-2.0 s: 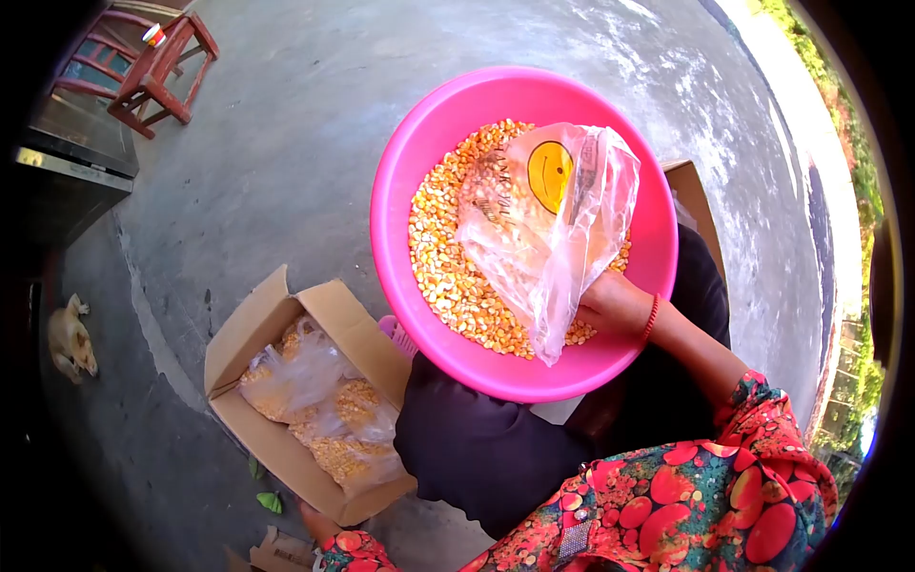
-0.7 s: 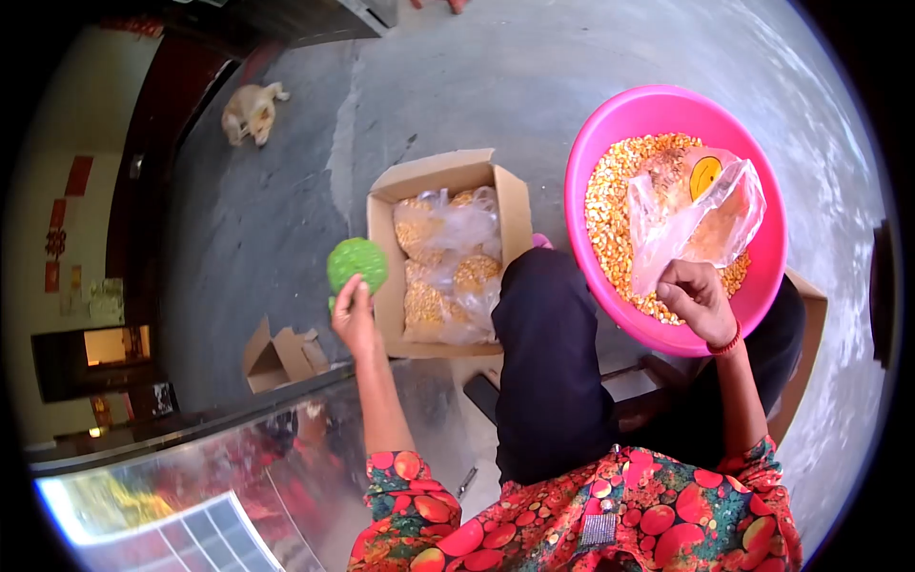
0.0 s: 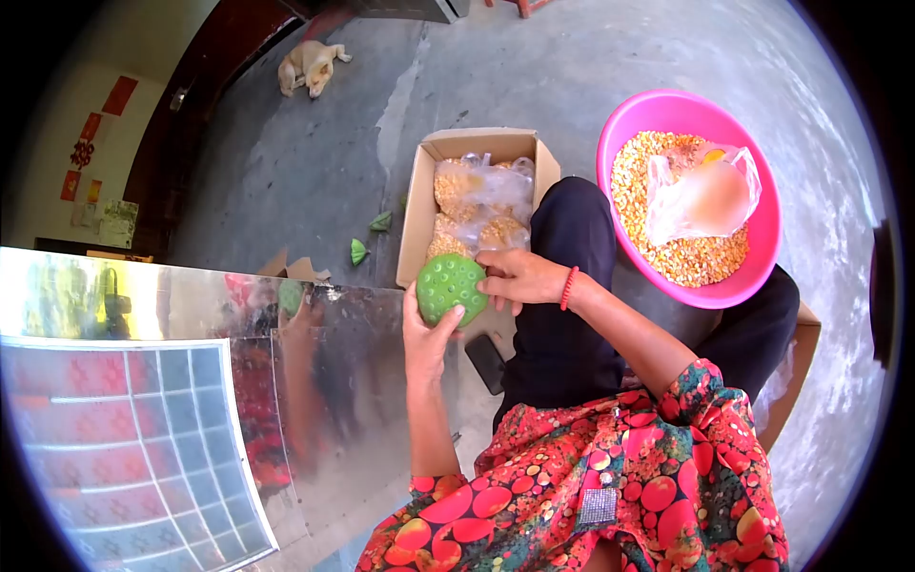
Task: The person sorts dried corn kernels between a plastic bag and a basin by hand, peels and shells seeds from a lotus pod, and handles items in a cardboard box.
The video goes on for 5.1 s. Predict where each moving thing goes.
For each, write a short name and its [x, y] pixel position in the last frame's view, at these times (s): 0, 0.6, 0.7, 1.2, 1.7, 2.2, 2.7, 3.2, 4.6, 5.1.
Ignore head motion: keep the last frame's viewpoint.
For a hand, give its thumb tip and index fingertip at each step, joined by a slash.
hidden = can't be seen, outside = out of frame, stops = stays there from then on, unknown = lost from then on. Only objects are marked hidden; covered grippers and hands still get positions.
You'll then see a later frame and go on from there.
green lotus pod: [452, 290] [442, 305] [441, 310] [439, 327] [435, 324] [437, 328] [434, 332] [469, 317] hidden hidden
left hand: [454, 303]/[420, 279] [449, 312]/[420, 296] [444, 316]/[416, 303] [441, 333]/[413, 323] [426, 333]/[430, 321] [430, 338]/[421, 324] [415, 343]/[432, 328] [460, 337]/[474, 325] [666, 362]/[662, 369] [649, 366]/[645, 373]
right hand: [482, 285]/[477, 282] [467, 299]/[462, 291] [464, 304]/[455, 293] [465, 312]/[461, 300] [453, 315]/[460, 327] [450, 321]/[462, 317] [456, 316]/[453, 338] [483, 349]/[475, 355] [662, 369]/[672, 361] [639, 373]/[645, 369]

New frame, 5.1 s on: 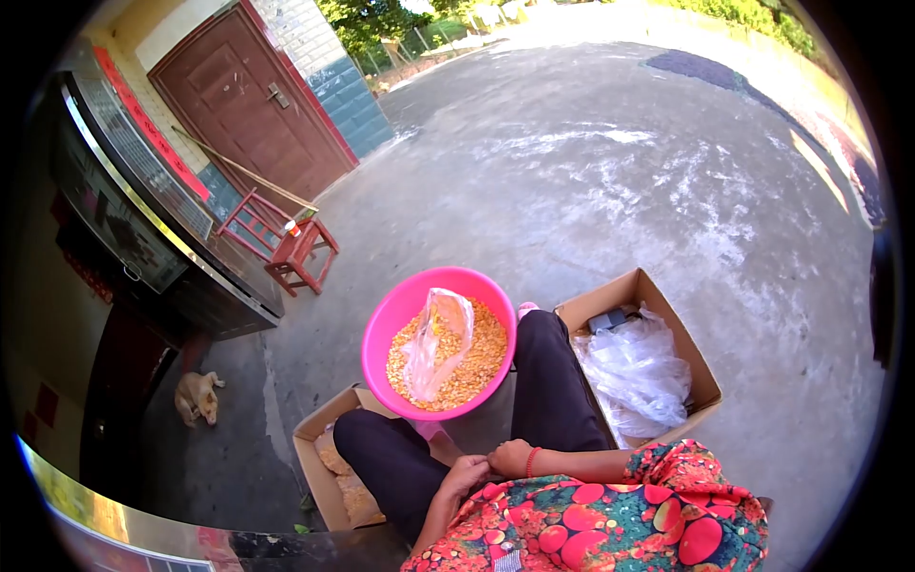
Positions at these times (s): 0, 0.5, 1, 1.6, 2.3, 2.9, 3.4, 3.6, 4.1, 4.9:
left hand: [492, 461]/[496, 467] [490, 465]/[498, 464] [495, 465]/[502, 465] [490, 467]/[497, 465] [481, 459]/[488, 457] [477, 460]/[483, 459] [470, 456]/[473, 456] [468, 456]/[473, 455] [463, 457]/[467, 457] [475, 452]/[480, 448]
right hand: [491, 471]/[500, 465] [490, 470]/[501, 464] [493, 472]/[501, 466] [492, 470]/[497, 463] [487, 463]/[496, 457] [485, 463]/[491, 462] [480, 459]/[488, 466] [479, 457]/[490, 465] [473, 458]/[477, 472] outside

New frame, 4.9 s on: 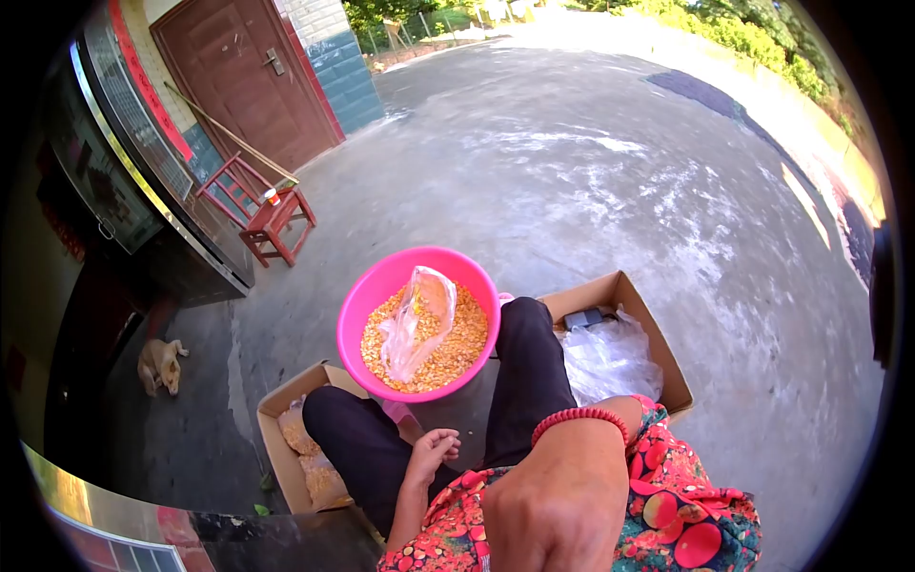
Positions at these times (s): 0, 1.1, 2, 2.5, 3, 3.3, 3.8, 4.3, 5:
right hand: outside/[554, 557] [451, 440]/[447, 441] [454, 448]/[455, 437] [458, 451]/[452, 442] [457, 448]/[456, 439] stops

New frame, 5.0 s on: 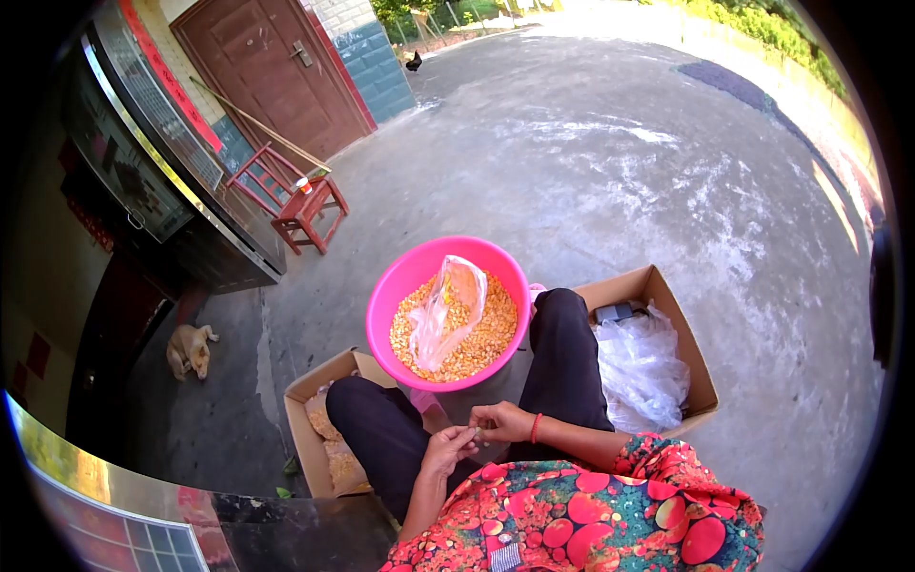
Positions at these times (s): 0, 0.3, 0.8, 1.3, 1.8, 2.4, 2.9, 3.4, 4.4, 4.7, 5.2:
clear plastic bag with smiley face: [448, 310] [448, 310] [448, 310] [448, 310] [448, 310] [448, 310] [448, 310] [447, 311] [430, 300] [417, 278] [436, 308]
left hand: [469, 430]/[473, 432] [463, 427]/[469, 427] [464, 427]/[468, 426] [468, 423]/[472, 420] [473, 427]/[478, 423] [456, 422]/[442, 408] [444, 400]/[437, 386] [434, 350]/[413, 332] [391, 291]/[396, 293] [379, 277]/[384, 277] [403, 297]/[402, 297]
right hand: [476, 436]/[474, 427] [475, 428]/[472, 426] [476, 415]/[473, 418] [469, 414]/[462, 418] outside [476, 420]/[474, 416] [499, 427]/[499, 425] [501, 426]/[499, 425] [471, 314]/[458, 300] [455, 275]/[451, 275] [479, 341]/[474, 342]

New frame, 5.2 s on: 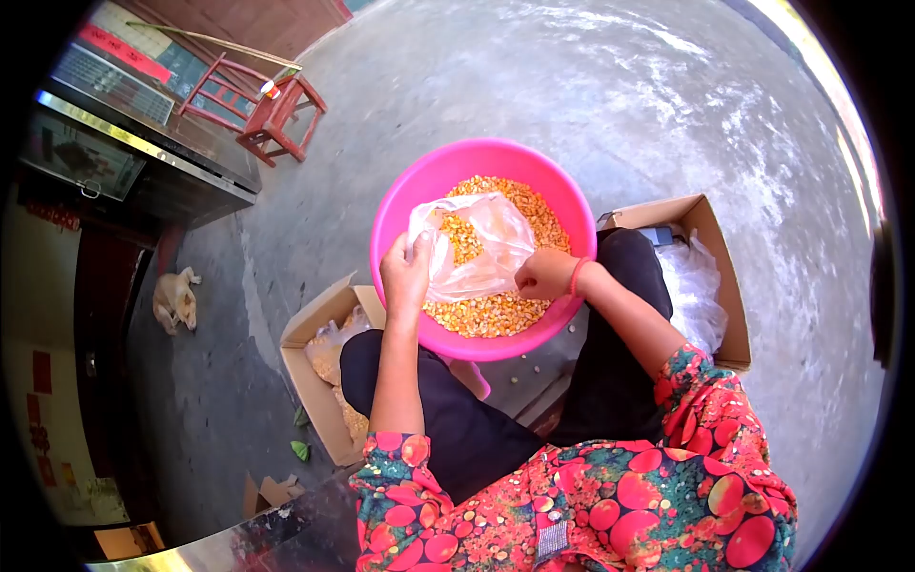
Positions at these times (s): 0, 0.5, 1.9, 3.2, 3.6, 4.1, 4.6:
left hand: [425, 237]/[421, 233] [425, 235]/[428, 229] [395, 241]/[403, 236] [404, 232]/[419, 232] [419, 232]/[429, 235] [431, 235]/[432, 232] [427, 232]/[426, 230]
right hand: [528, 289]/[520, 288] [506, 293]/[511, 287] [523, 227]/[525, 243] [511, 308]/[502, 305] [499, 323]/[492, 313] [508, 307]/[511, 308] [511, 239]/[518, 258]

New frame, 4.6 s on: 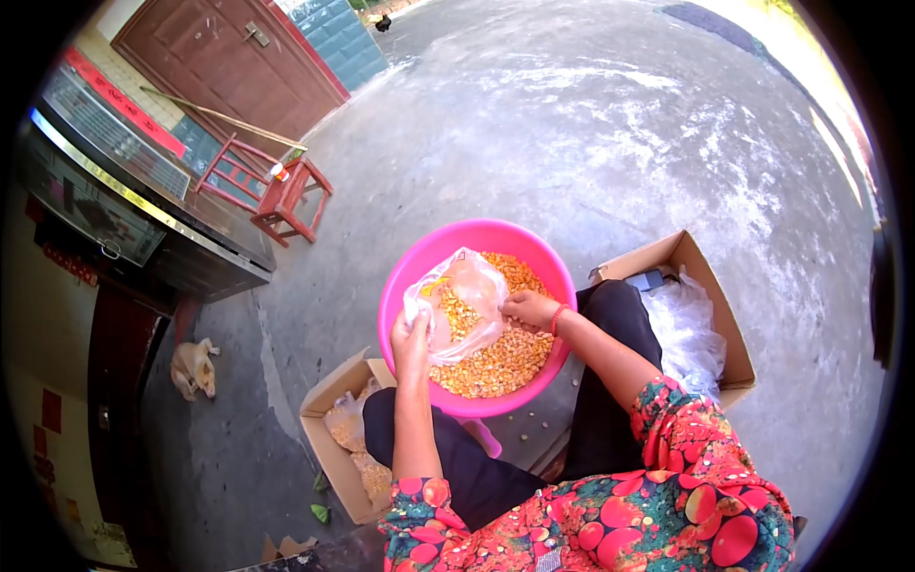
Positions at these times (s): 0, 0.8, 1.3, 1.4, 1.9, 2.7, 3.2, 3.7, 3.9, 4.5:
clear plastic bag with smiley face: [457, 305] [478, 314] [461, 309] [455, 309] [459, 305] [447, 297] [465, 300] stops
left hand: [424, 307]/[423, 306] [468, 326]/[468, 317] [424, 311]/[433, 312] [409, 308]/[418, 308] [425, 317]/[418, 299] [393, 312]/[386, 294] [433, 313]/[420, 292] [438, 315]/[432, 295] [432, 312]/[423, 293] [435, 316]/[423, 295]
right hand: [499, 307]/[507, 322] [484, 315]/[480, 316] [490, 331]/[467, 324] [494, 319]/[474, 308] [504, 302]/[495, 281] [504, 270]/[497, 248] [481, 382]/[467, 372] [492, 391]/[490, 390] [484, 372]/[485, 375] [509, 363]/[511, 365]

